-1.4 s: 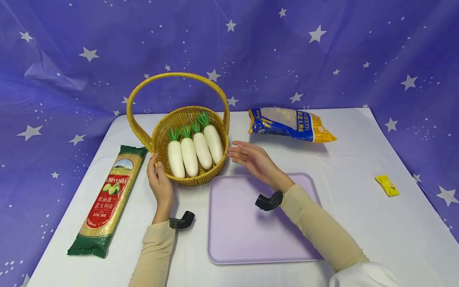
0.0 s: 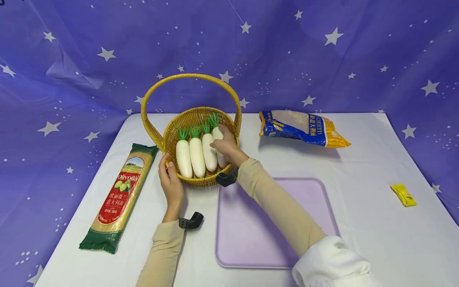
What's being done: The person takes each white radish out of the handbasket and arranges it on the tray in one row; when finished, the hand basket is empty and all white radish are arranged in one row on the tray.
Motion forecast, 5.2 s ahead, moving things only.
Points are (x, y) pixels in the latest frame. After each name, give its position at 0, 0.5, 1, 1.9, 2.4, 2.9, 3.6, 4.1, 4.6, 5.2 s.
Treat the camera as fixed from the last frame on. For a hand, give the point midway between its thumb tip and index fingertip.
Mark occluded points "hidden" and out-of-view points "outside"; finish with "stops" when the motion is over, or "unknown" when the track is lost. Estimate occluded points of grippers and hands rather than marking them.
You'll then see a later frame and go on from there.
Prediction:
white radish: (219, 145) (219, 145) (218, 145) (216, 164) (233, 231) (225, 228) stops
right hand: (214, 133) (215, 139) (214, 138) (216, 155) (232, 224) (218, 222) (236, 196) (220, 132) (213, 125) (211, 136)

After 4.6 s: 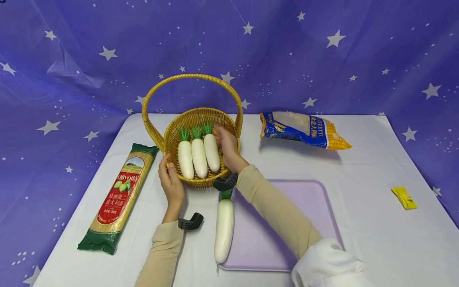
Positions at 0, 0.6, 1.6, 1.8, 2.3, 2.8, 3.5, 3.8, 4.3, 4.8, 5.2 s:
white radish: (212, 152) (212, 152) (210, 149) (223, 155) (262, 215) (264, 231) stops
right hand: (214, 126) (211, 136) (205, 136) (220, 143) (257, 205) (256, 219) (260, 220) (261, 218) (260, 192) (211, 138) (206, 126)

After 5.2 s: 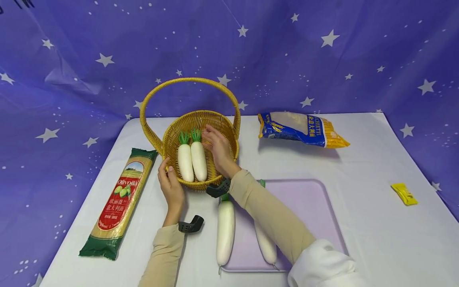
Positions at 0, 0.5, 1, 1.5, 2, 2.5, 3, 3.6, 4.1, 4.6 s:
white radish: (199, 161) (199, 161) (198, 162) (196, 159) (193, 151) (271, 179) (302, 226) (297, 231) stops
right hand: (204, 128) (200, 145) (195, 150) (190, 148) (193, 141) (271, 174) (300, 217) (295, 223) (298, 216) (260, 188)

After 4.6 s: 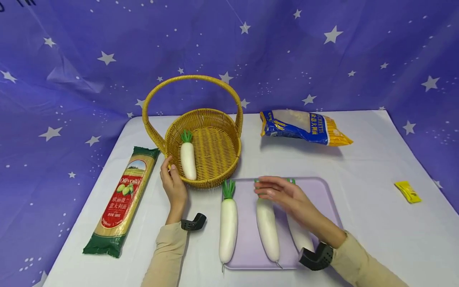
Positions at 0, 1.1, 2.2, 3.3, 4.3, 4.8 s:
white radish: (188, 161) (188, 161) (188, 160) (250, 178) (328, 229) (332, 229)
right hand: (263, 186) (191, 138) (181, 157) (252, 182) (324, 231) (327, 230)

